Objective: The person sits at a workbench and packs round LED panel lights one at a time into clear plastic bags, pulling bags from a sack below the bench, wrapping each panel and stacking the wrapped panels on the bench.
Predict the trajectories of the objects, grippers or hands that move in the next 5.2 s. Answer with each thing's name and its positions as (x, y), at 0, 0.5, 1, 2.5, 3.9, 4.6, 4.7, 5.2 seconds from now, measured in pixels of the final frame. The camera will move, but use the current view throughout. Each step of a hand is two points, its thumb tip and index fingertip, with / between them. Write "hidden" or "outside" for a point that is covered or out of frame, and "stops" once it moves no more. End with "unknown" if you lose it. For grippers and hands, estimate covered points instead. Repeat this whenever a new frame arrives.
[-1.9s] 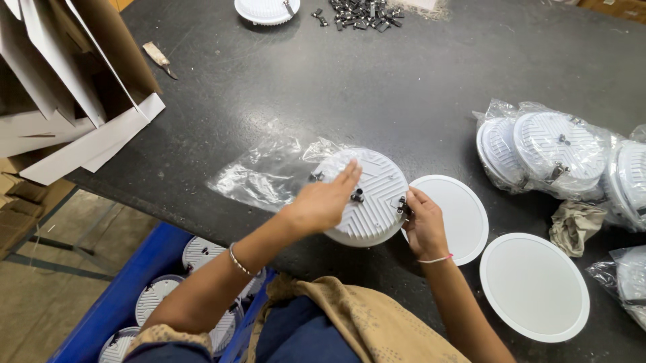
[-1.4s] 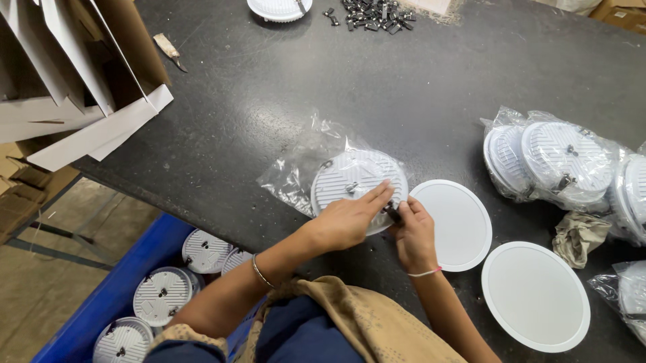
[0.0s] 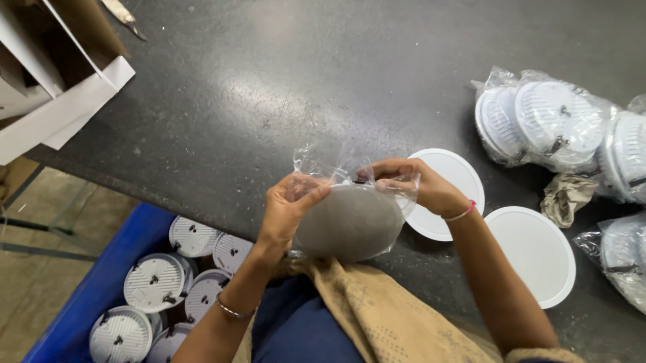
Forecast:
round white LED panel light: (348, 222) (353, 233) (354, 237) (600, 112) hidden hidden hidden hidden
clear plastic bag: (350, 205) (353, 220) (358, 223) (597, 114) hidden hidden hidden hidden
left hand: (327, 188)/(323, 183) (350, 173)/(343, 163) (365, 201)/(352, 179) (268, 171)/(275, 158) outside outside outside outside
right hand: (376, 188)/(362, 173) (360, 188)/(356, 188) (361, 188)/(351, 195) (605, 151)/(599, 148) outside outside outside outside

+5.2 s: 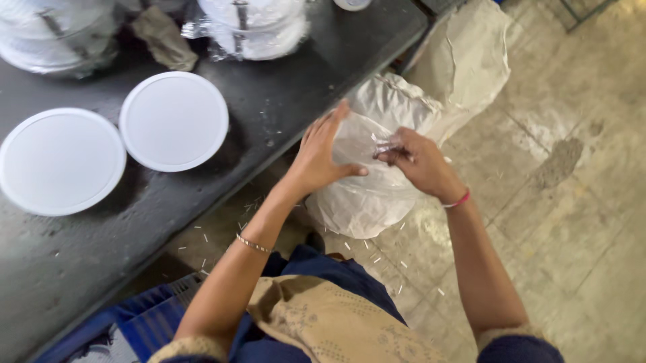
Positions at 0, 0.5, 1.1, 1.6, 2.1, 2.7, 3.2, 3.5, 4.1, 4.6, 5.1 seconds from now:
round white LED panel light: (62, 161) (62, 161) (62, 161) (62, 161) (62, 161) (88, 150) (55, 143) (92, 148) (109, 189) (81, 200) (48, 206)
clear plastic bag: (368, 161) (148, 155) outside outside outside outside outside outside (26, 219) (28, 217) (50, 208)
left hand: (355, 166)/(336, 113) outside/(4, 137) (9, 238)/outside outside (2, 279)/outside outside outside (31, 232)/outside (118, 218)/(88, 168) (120, 202)/(86, 153) (96, 259)/(32, 223)
right hand: (381, 154)/(380, 148) (210, 82)/(216, 86) outside/(31, 147) (39, 235)/(1, 226) (70, 238)/(61, 237) (170, 142)/(115, 144) (118, 102)/(89, 107) (119, 91)/(118, 100) (144, 139)/(144, 149) (134, 161)/(126, 160) (107, 170)/(99, 165)

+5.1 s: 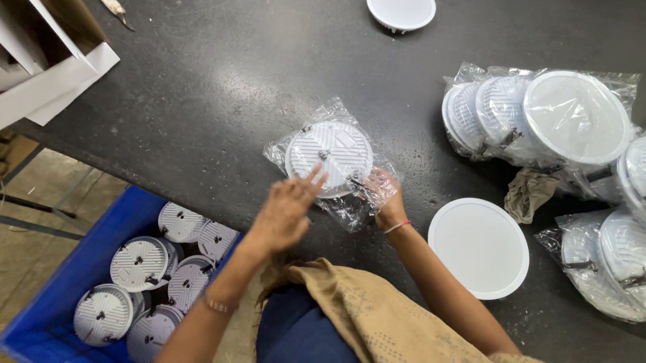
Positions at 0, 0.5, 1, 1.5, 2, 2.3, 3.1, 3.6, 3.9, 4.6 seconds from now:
round white LED panel light: (329, 159) (352, 162) (372, 238) (373, 241) (375, 244) (378, 240) (380, 252) (379, 245) (378, 245) (395, 208)
clear plastic bag: (331, 163) (359, 166) (379, 219) (380, 225) (379, 233) (383, 236) (385, 249) (381, 242) (381, 243) (393, 211)
left hand: (310, 216)/(334, 176) (343, 181)/(351, 158) (355, 201)/(356, 193) (358, 169)/(363, 175) (375, 189)/(370, 180) (396, 242)/(385, 215) (406, 226)/(426, 223) (390, 214)/(378, 195) (386, 212)/(389, 207) (340, 183)/(346, 143)
right hand: (366, 177)/(364, 167) (444, 150)/(455, 130) (398, 200)/(380, 194) (399, 212)/(383, 200) (392, 210)/(380, 198) (393, 207)/(375, 198) (394, 219)/(382, 201) (389, 204)/(377, 198) (391, 203)/(382, 200) (427, 218)/(433, 195)

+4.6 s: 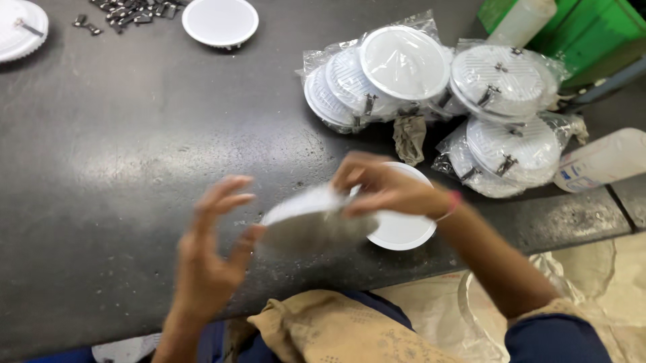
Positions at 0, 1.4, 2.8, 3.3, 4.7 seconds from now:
round white LED panel light: (315, 222) hidden hidden hidden (409, 59)
clear plastic bag: (317, 220) hidden hidden hidden (411, 58)
clear plastic bag: hidden hidden hidden (553, 281) (252, 206)
white woven sack with orange print: (479, 313) (473, 334) (457, 319) stops
left hand: (255, 227)/(237, 189) (454, 341)/(465, 314) (477, 315)/(498, 272) (438, 213)/(429, 204) (274, 199)/(231, 182)
right hand: (346, 209)/(341, 185) outside/(455, 355) (481, 331)/(492, 331) outside/(632, 323) (299, 177)/(312, 163)

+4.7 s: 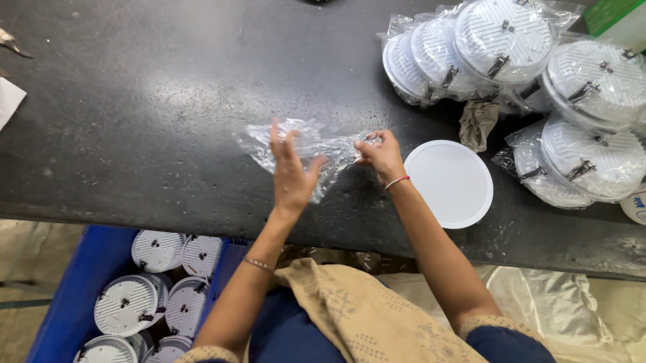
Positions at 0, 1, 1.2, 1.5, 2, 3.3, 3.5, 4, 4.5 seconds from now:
round white LED panel light: (447, 184) (447, 184) (443, 184) (447, 172) (388, 198) (386, 176) (370, 169) (353, 155) (375, 152)
clear plastic bag: (303, 153) (301, 159) (303, 161) (305, 157) (303, 147) (350, 155) (359, 157) (356, 166) (392, 151)
left hand: (326, 150)/(293, 122) (320, 168)/(322, 152) (323, 158)/(326, 146) (334, 153)/(329, 142) (350, 163)/(348, 154) (409, 184)/(410, 160) (416, 195)/(421, 173) (328, 203)/(350, 170) (353, 165)/(353, 154)
right hand: (352, 139)/(366, 130) (383, 197)/(397, 167) (444, 235)/(441, 193) (461, 207)/(455, 183) (437, 192)/(423, 190) (425, 187)/(413, 180) (413, 180)/(402, 175) (387, 171)/(381, 163) (527, 137)/(549, 113)

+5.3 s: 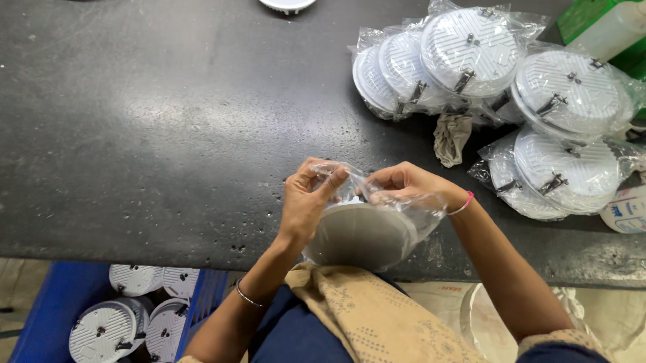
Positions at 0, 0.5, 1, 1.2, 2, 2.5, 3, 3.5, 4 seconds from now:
round white LED panel light: (359, 234) (359, 238) (359, 235) (359, 235) (345, 229) (356, 238) (354, 238) (379, 201) (432, 245)
clear plastic bag: (365, 217) (370, 223) (368, 223) (367, 223) (361, 221) (367, 233) (361, 234) (377, 202) (428, 244)
left hand: (345, 174)/(346, 172) (351, 178)/(351, 170) (359, 194)/(365, 172) (355, 188)/(347, 159) (430, 241)/(412, 182) (371, 198)/(360, 188) (346, 198)/(356, 195) (285, 155)/(288, 144) (468, 157)/(461, 150)
right hand: (373, 198)/(357, 194) (380, 208)/(362, 197) (378, 199)/(362, 195) (377, 201)/(363, 195) (372, 198)/(364, 189) (368, 186)/(360, 191) (362, 190)/(356, 196) (428, 188)/(427, 190) (483, 278)/(479, 278)

